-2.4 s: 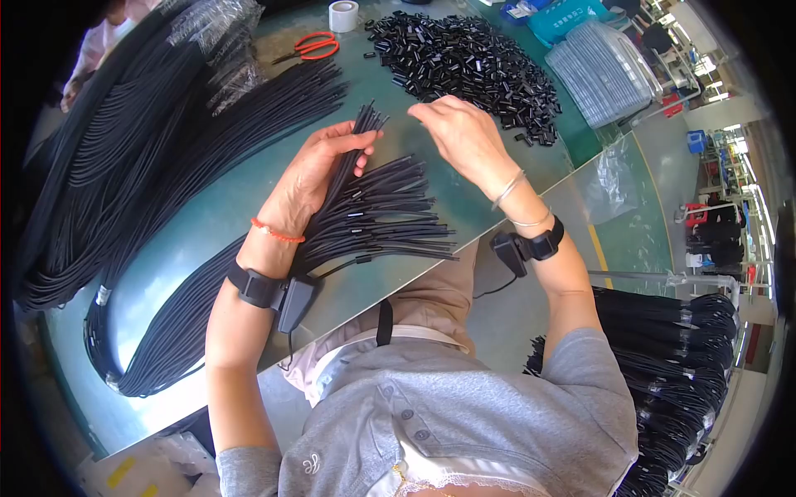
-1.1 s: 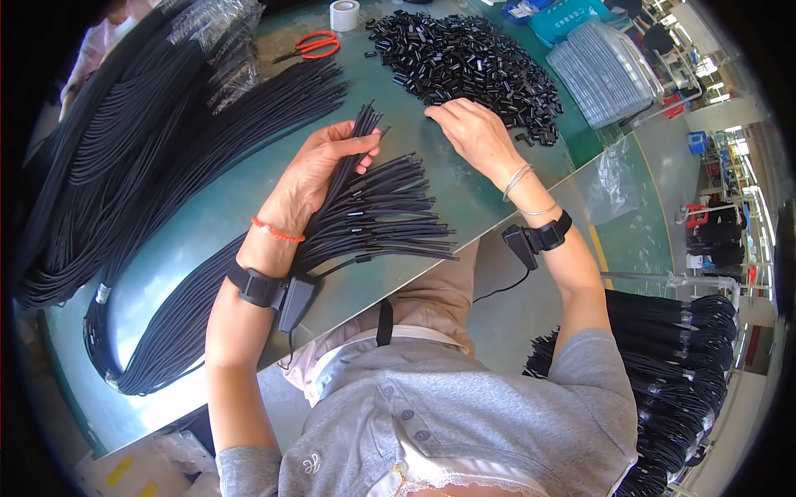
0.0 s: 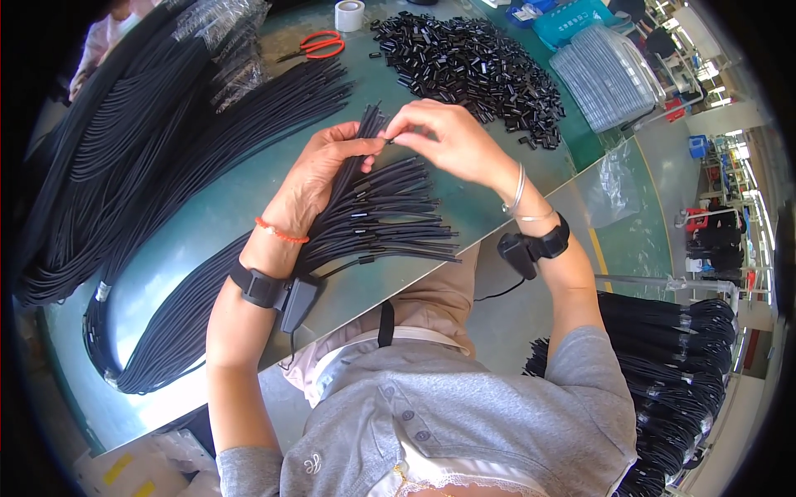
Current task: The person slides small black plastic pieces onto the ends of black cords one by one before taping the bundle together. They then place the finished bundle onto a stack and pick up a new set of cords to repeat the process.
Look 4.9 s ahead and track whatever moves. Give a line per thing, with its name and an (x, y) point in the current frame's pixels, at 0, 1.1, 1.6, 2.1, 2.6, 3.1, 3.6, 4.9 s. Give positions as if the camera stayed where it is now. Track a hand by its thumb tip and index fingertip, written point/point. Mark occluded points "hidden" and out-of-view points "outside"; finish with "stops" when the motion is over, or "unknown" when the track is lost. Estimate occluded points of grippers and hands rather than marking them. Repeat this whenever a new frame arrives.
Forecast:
small black plastic sleeve: hidden hidden hidden (433, 117) (390, 129) (391, 136) hidden hidden
left hand: (384, 142)/(384, 140) (379, 137)/(381, 133) (379, 130)/(381, 129) (378, 134)/(381, 134) (381, 138)/(381, 137) (378, 140)/(379, 135) (366, 126)/(375, 128) (381, 139)/(381, 140)
right hand: (397, 140)/(394, 134) (410, 115)/(404, 110) (370, 184)/(372, 174) (435, 122)/(436, 114) (403, 131)/(396, 125) (400, 136)/(401, 127) (429, 130)/(420, 119) (393, 131)/(395, 126)

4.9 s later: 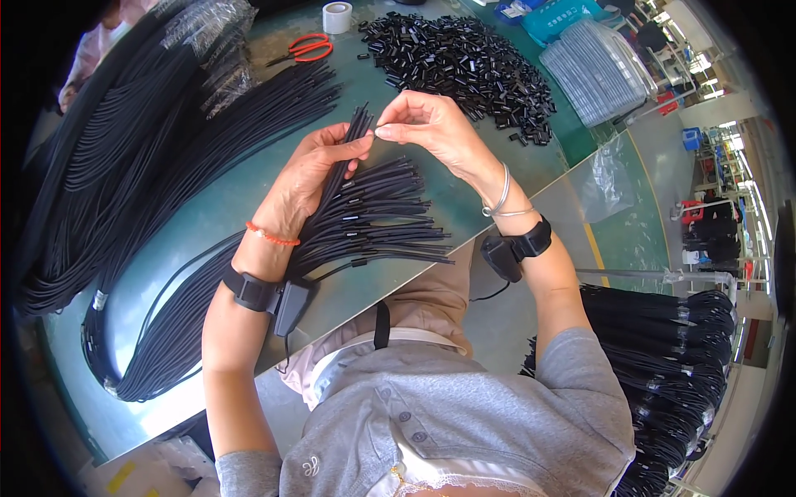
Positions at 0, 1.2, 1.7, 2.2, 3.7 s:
right hand: (382, 132)/(385, 127) (433, 143)/(436, 130) (442, 127)/(448, 109) (465, 133)/(463, 117) (552, 131)/(550, 120)

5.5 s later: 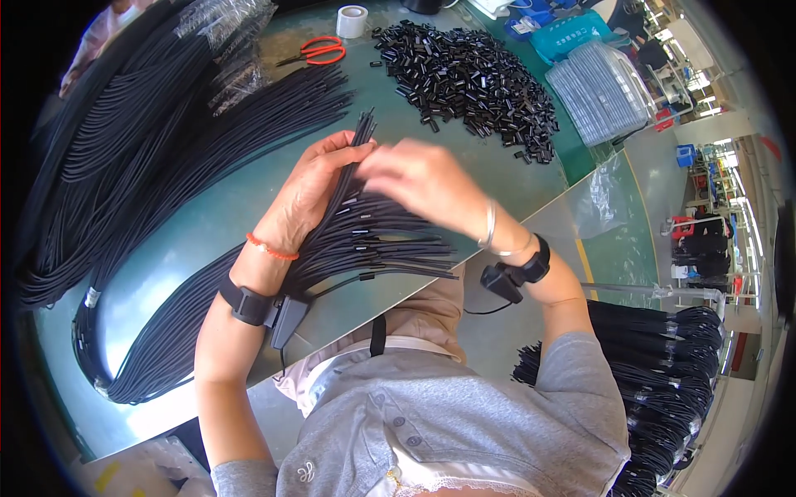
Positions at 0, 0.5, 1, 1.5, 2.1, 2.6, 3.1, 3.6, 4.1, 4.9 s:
small black plastic sleeve: hidden (416, 125) (383, 149) hidden hidden hidden hidden hidden hidden hidden
right hand: (384, 166)/(385, 156) (420, 120)/(417, 116) (391, 154)/(390, 149) (435, 127)/(431, 120) (404, 133)/(399, 130) (437, 117)/(432, 102) (408, 135)/(400, 125) (394, 164)/(391, 151) (429, 116)/(421, 105) (379, 173)/(375, 162)

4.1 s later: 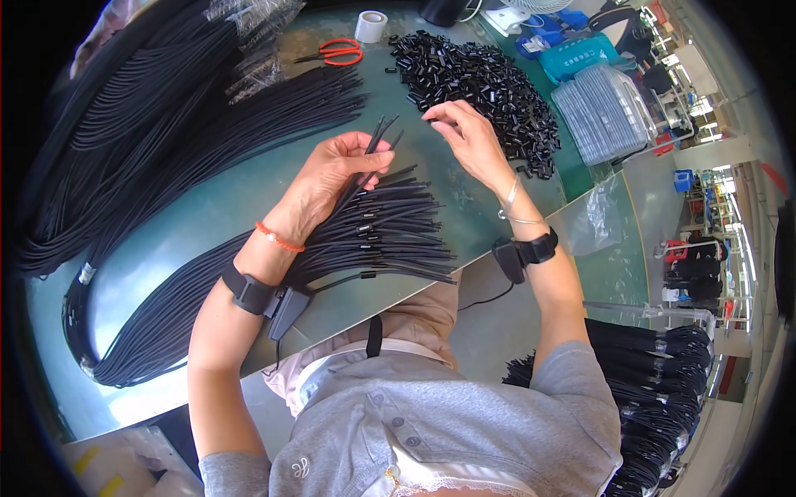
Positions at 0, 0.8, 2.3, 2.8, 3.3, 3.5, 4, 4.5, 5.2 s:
bundle of black cords: (333, 220) (332, 220) (328, 223) (333, 221) (333, 222) (333, 221) (332, 222) (334, 227) (209, 293)
small black plastic sleeve: hidden hidden hidden (417, 135) (397, 156) (367, 229) hidden hidden hidden
small black plastic sleeve: hidden hidden hidden hidden hidden hidden (433, 136) (417, 142) hidden
left hand: (389, 153)/(390, 150) (381, 149)/(383, 151) (378, 147)/(385, 150) (384, 151)/(388, 150) (387, 156)/(388, 153) (387, 152)/(389, 152) (384, 153)/(387, 152) (390, 157)/(395, 156) (160, 224)/(161, 186)
right hand: (437, 125)/(430, 113) (386, 175)/(383, 164) (396, 175)/(397, 166) (419, 141)/(415, 131) (404, 156)/(402, 147) (384, 207)/(388, 202) (436, 146)/(436, 134) (423, 144)/(423, 138) (460, 203)/(452, 189)

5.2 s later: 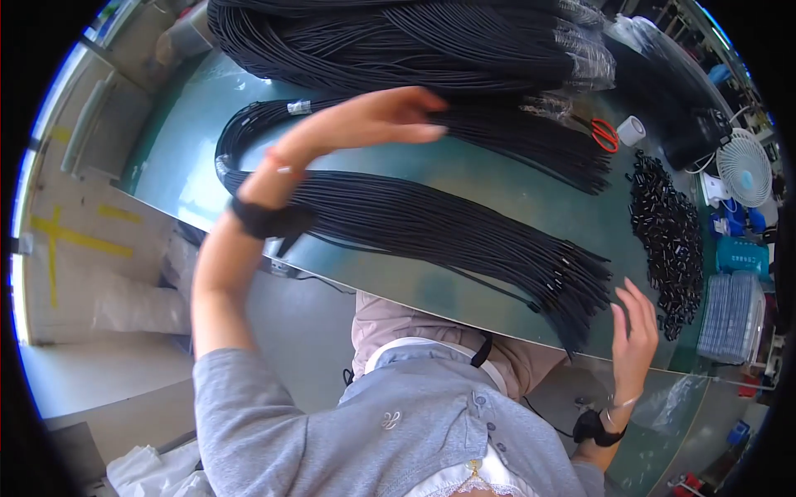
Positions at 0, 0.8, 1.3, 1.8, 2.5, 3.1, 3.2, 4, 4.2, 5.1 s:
bundle of black cords: (417, 217) (447, 204) (538, 235) (564, 195) outside outside outside (473, 20) outside (250, 23)
left hand: (437, 139)/(439, 115) (417, 202)/(422, 163) (521, 235)/(526, 207) (554, 214)/(549, 197) (402, 7)/(442, 14) (385, 2)/(400, 43) (390, 5)/(398, 44) (483, 70)/(450, 115) (425, 27)/(417, 83) (135, 110)/(111, 52)
right hand: (621, 307)/(624, 293) (554, 341)/(577, 315) (571, 298)/(584, 282) (658, 298)/(667, 278) unknown

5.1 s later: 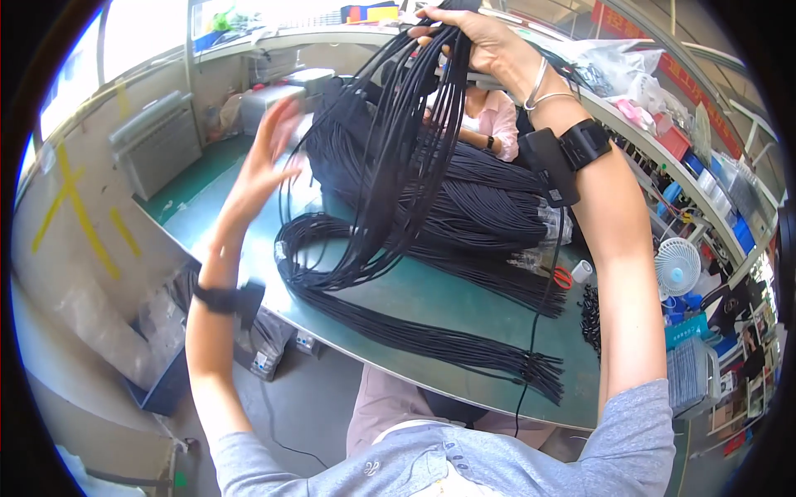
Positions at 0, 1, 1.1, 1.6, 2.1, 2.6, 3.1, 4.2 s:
bundle of black cords: (400, 168) (388, 125) (370, 145) (359, 201) (374, 188) (421, 234) (455, 278) (475, 223)
left hand: (307, 168)/(290, 99) (365, 181)/(362, 164) (308, 246)/(304, 231) (412, 118)/(397, 101) (317, 248)/(313, 226) (318, 258)/(320, 240) (486, 368)/(517, 334) (479, 242)/(485, 253)
right hand: outside/(413, 12) outside outside outside outside (573, 165)/(561, 165) (570, 240)/(556, 237) (539, 143)/(503, 137)

